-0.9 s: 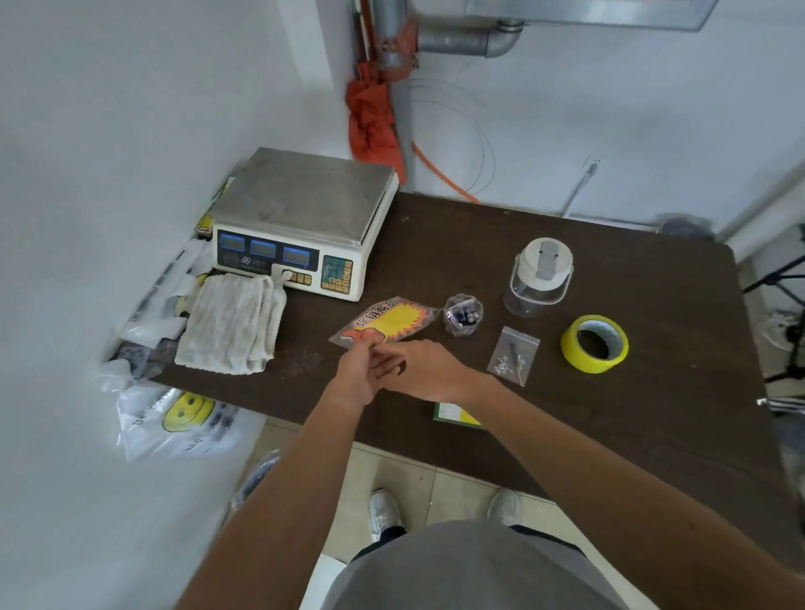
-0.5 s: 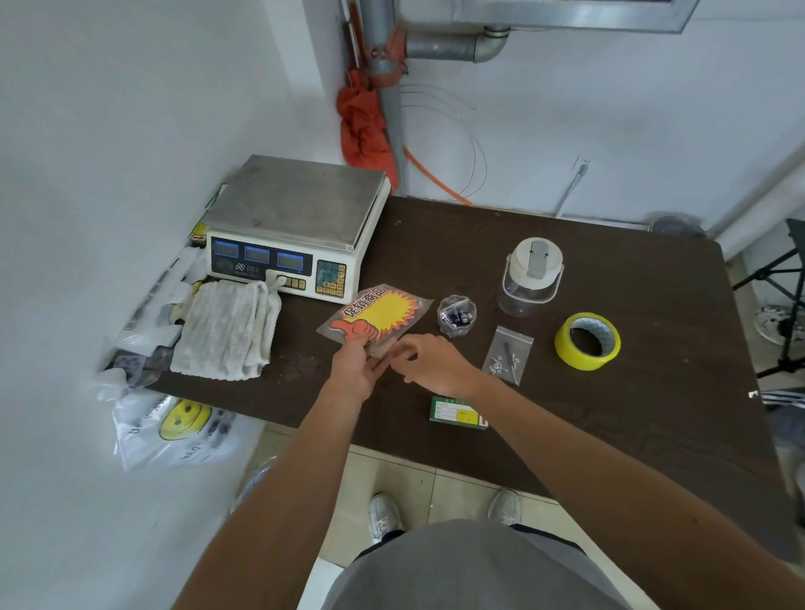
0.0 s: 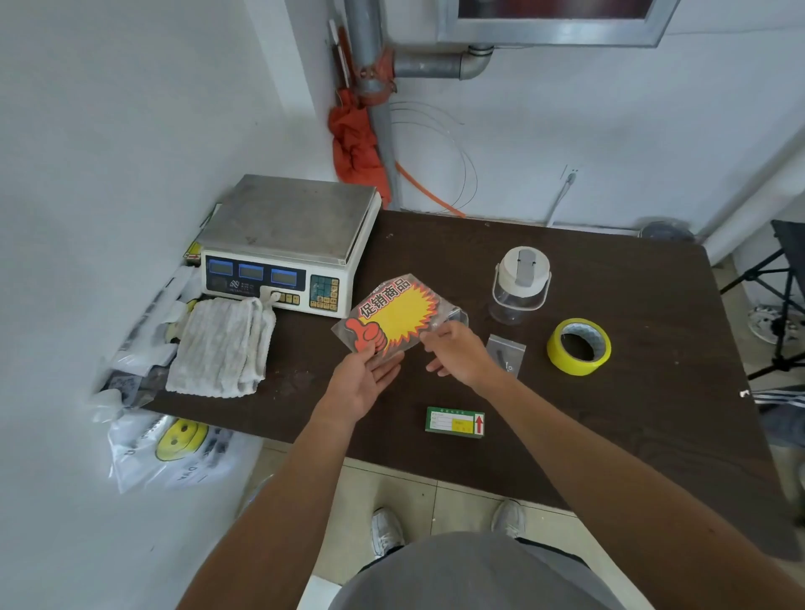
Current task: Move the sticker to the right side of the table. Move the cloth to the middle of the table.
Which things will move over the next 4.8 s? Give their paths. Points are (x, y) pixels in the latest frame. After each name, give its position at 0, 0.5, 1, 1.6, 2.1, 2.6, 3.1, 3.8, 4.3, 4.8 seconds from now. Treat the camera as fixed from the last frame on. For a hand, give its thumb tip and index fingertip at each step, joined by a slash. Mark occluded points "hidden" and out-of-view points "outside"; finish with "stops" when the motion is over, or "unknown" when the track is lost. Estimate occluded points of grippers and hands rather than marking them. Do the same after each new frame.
yellow and red promotional sticker pack: (395, 316) (477, 335) (562, 393) (602, 443) (597, 444) (594, 441) (554, 419) stops
left hand: (376, 347)/(385, 342) (447, 352)/(458, 351) (527, 401)/(533, 405) (566, 437)/(560, 433) (560, 438)/(546, 428) (546, 431)/(530, 417) (452, 377)/(460, 382) (226, 365)/(232, 371) (193, 371)/(161, 370) (214, 370)/(206, 384)
right hand: (421, 331)/(422, 338) (519, 334)/(516, 336) (604, 393)/(600, 393) (633, 445)/(637, 445) (628, 445)/(633, 446) (632, 431)/(631, 433) (535, 384)/(530, 384) (346, 375)/(349, 370) (270, 374)/(289, 359) (267, 377)/(281, 365)

